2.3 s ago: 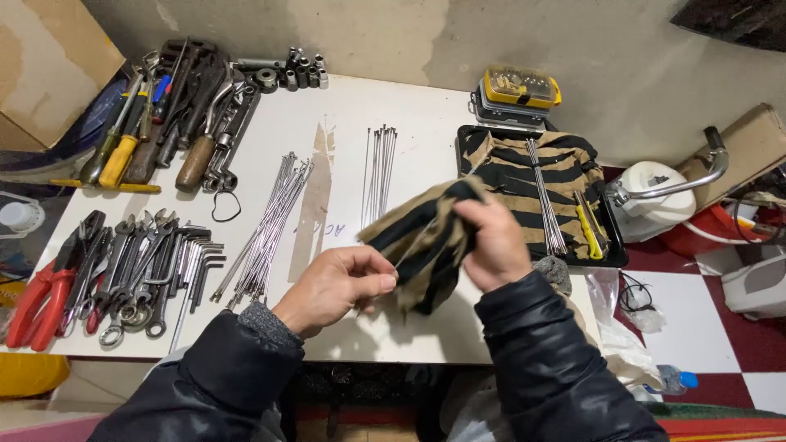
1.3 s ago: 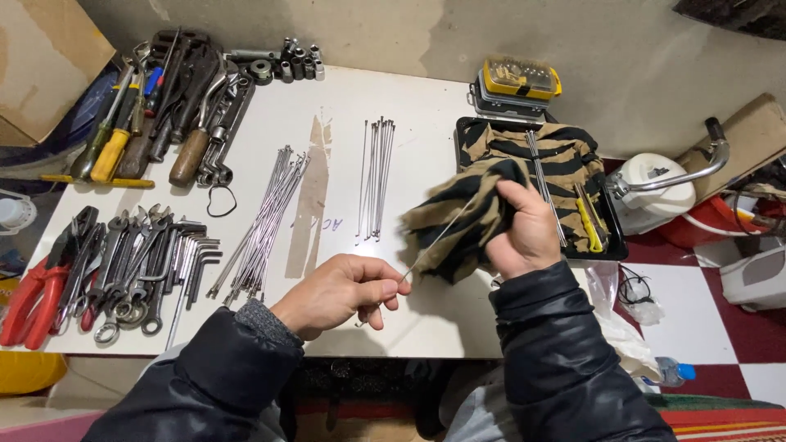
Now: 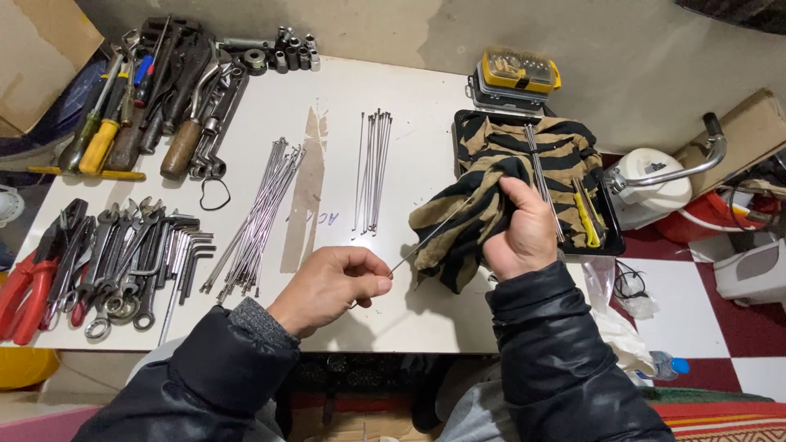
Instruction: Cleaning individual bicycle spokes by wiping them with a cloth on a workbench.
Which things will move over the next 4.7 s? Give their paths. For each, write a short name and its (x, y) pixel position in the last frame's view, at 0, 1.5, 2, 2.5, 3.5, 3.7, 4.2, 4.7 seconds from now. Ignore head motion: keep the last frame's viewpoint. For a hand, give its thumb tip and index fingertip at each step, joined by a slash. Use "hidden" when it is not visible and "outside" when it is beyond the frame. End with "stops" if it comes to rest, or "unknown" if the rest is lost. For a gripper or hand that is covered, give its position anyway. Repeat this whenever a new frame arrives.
black and tan striped rag: (467, 219) (419, 247) (468, 220) (400, 259) (398, 265) (428, 235) (427, 248) (461, 235)
steel bicycle spoke: (430, 237) (430, 197) (447, 222) (418, 191) (419, 194) (438, 202) (442, 192) (429, 210)
left hand: (389, 286)/(390, 276) (388, 276)/(389, 267) (395, 294)/(394, 286) (383, 261)/(387, 264) (380, 258)/(388, 262) (394, 276)/(399, 271) (386, 257)/(399, 259) (396, 279)/(401, 274)
right hand: (496, 180)/(500, 161) (427, 217)/(425, 197) (490, 185)/(496, 167) (401, 236)/(398, 217) (401, 238)/(398, 217) (445, 205)/(444, 182) (430, 222)/(429, 204) (464, 201)/(461, 190)

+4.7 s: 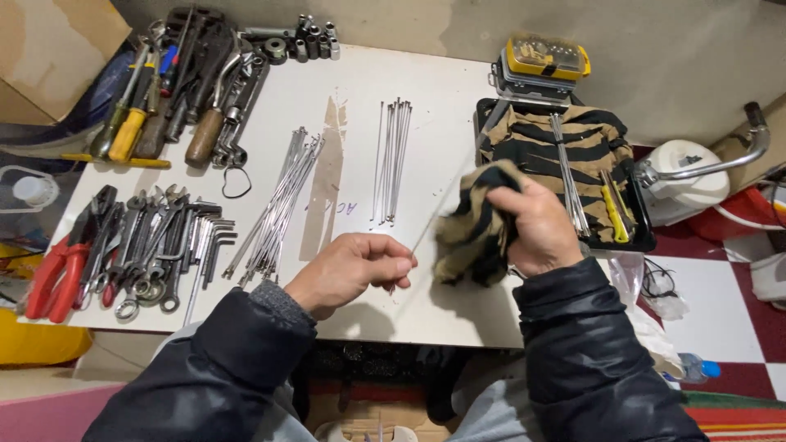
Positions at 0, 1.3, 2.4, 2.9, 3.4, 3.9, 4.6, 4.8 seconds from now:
black and tan striped rag: (479, 225) (477, 264) (478, 256) (441, 251) (445, 246) (489, 215) (449, 225) (482, 204)
steel bicycle spoke: hidden hidden (268, 208) (387, 184) (450, 193) (462, 234) (454, 215) (464, 233)
left hand: (411, 268)/(417, 264) (291, 197)/(281, 197) (250, 241)/(255, 248) (358, 234)/(366, 230) (423, 246)/(429, 241) (427, 289)/(428, 285) (423, 255)/(433, 257) (435, 282)/(438, 280)
right hand: (484, 190)/(480, 178) (473, 238)/(467, 234) (481, 216)/(474, 210) (454, 211)/(450, 202) (447, 210)/(444, 197) (519, 171)/(522, 162) (480, 183)/(467, 176) (510, 161)/(504, 155)

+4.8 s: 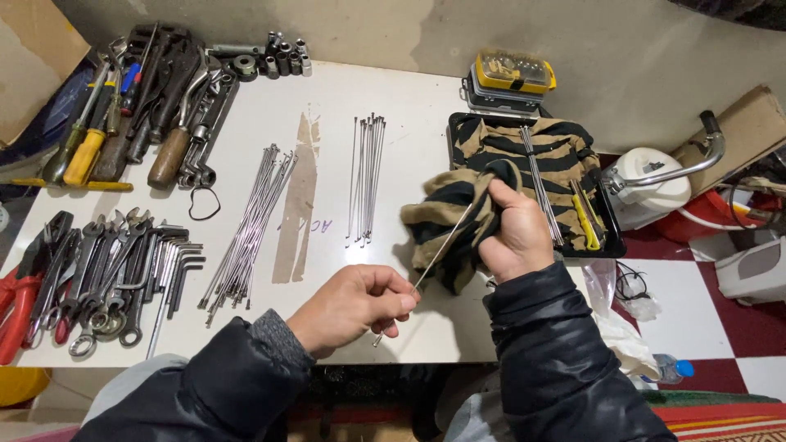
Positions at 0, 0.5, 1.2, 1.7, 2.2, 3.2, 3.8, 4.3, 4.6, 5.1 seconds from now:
black and tan striped rag: (457, 221) (418, 252) (407, 241) (449, 223) (476, 210) (460, 227) (479, 220) (464, 219) (477, 222) (467, 222)
steel bicycle spoke: (440, 252) (425, 219) (414, 231) (429, 249) (443, 256) (438, 269) (448, 271) stops
left hand: (412, 303)/(415, 301) (402, 271)/(403, 263) (409, 286)/(404, 281) (414, 294)/(417, 290) (419, 310)/(419, 310) (418, 310)/(413, 302) (423, 323)/(420, 327) (424, 319)/(428, 325) (425, 323)/(419, 327) (426, 322)/(421, 323)
right hand: (482, 178)/(476, 172) (437, 212)/(428, 199) (426, 223)/(422, 215) (462, 202)/(455, 189) (497, 183)/(494, 175) (489, 192)/(480, 177) (513, 187)/(504, 164) (507, 188)/(503, 181) (512, 193)/(505, 173) (509, 189)/(504, 180)

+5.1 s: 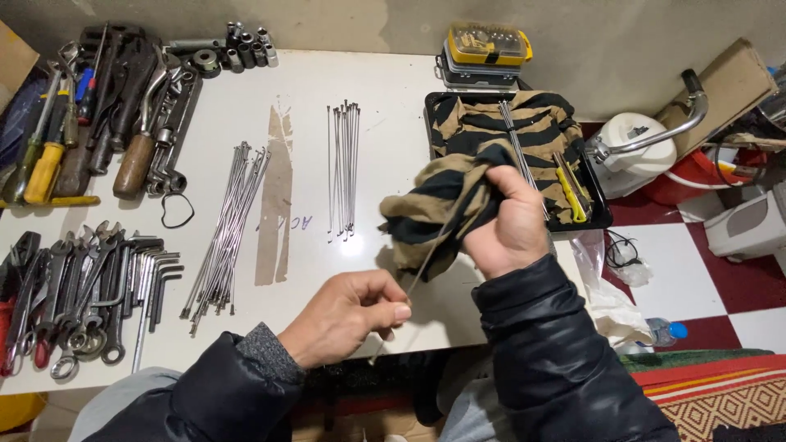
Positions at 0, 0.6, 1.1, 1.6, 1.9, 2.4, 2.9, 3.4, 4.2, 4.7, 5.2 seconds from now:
black and tan striped rag: (445, 206) (444, 218) (445, 204) (417, 239) (440, 213) (462, 201) (432, 210) (440, 203) (430, 213) (436, 217) (423, 218)
steel bicycle spoke: (430, 258) (427, 239) (433, 246) (423, 222) (438, 214) (439, 237) (426, 233) (429, 226) (430, 222) (425, 223) (424, 227)
left hand: (410, 312)/(405, 315) (397, 304)/(396, 292) (405, 316)/(402, 301) (404, 297)/(398, 287) (408, 286)/(406, 275) (400, 307)/(396, 305) (391, 304)/(388, 305) (391, 292)/(384, 298) (394, 292)/(407, 293) (391, 283)/(401, 290) (394, 294)/(395, 299)
right hand: (485, 169)/(478, 159) (467, 180)/(458, 163) (488, 170)/(481, 152) (437, 209)/(437, 192) (467, 185)/(467, 165) (505, 170)/(489, 148) (479, 179)/(458, 164) (482, 164)/(467, 152) (466, 185)/(461, 172) (450, 194)/(459, 173) (463, 183)/(452, 173)

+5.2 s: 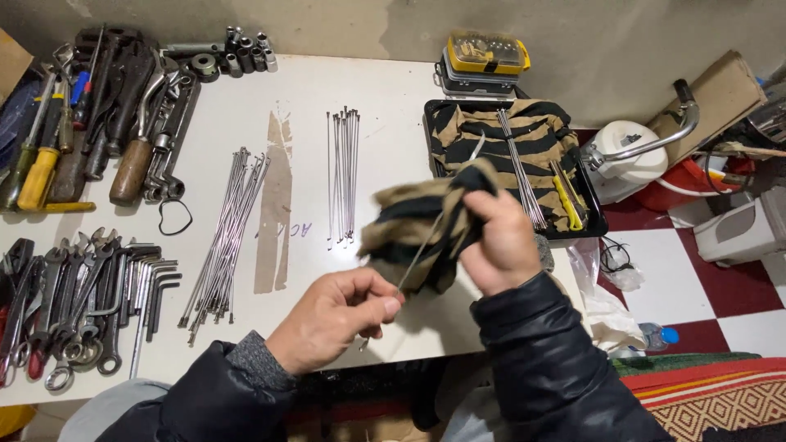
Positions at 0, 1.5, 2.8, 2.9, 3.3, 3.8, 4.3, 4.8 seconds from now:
black and tan striped rag: (425, 228) (441, 223) (457, 216) (461, 214) (418, 236) (437, 234) (453, 222) (408, 243)
steel bicycle spoke: (427, 238) (424, 262) (430, 268) (428, 266) (420, 258) (425, 265) (430, 257) (414, 249)
left hand: (397, 305)/(399, 310) (406, 314)/(400, 316) (406, 318)/(413, 323) (406, 315)/(410, 321) (405, 308)/(405, 312) (405, 313)/(405, 319) (408, 310)/(405, 319) (407, 308)/(412, 310)
right hand: (465, 194)/(455, 184) (477, 189)/(464, 179) (497, 187)/(484, 175) (495, 186)/(482, 164) (458, 204)/(459, 198) (471, 200)/(472, 196) (483, 195)/(466, 177) (432, 226)/(429, 211)

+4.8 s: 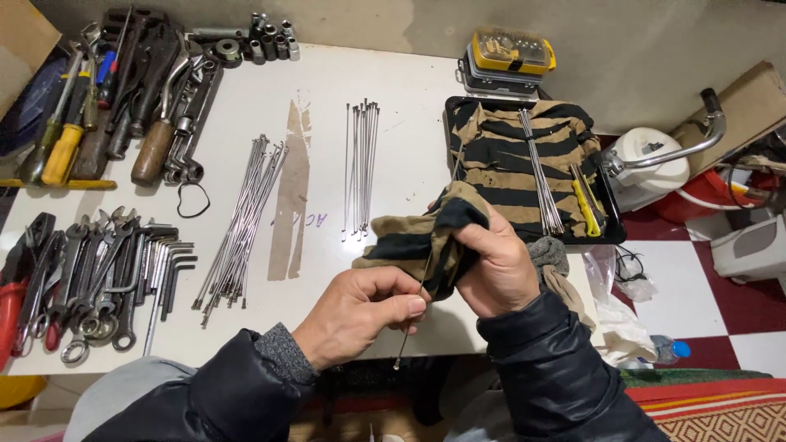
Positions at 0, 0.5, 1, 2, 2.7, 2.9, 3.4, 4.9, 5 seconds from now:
black and tan striped rag: (427, 239) (429, 241) (429, 241) (444, 242) (503, 213) (460, 231) (448, 222) (433, 248) (451, 231)
steel bicycle spoke: (432, 246) (433, 245) (432, 246) (454, 213) (468, 241) (455, 216) (461, 221) (436, 229) (452, 245)
left hand: (423, 304)/(428, 307) (426, 306)/(420, 307) (427, 311)/(407, 308) (406, 282)/(422, 277) (420, 318)/(416, 305) (413, 296)/(414, 290) (414, 300)/(418, 296) (417, 305)/(416, 303) (422, 323)/(423, 321)
right hand: (453, 223)/(450, 208) (453, 225)/(446, 203) (451, 221)/(446, 202) (452, 214)/(454, 201) (526, 180)/(534, 160) (472, 205)/(470, 184) (489, 187)/(490, 168) (452, 221)/(448, 197) (486, 191)/(486, 173)

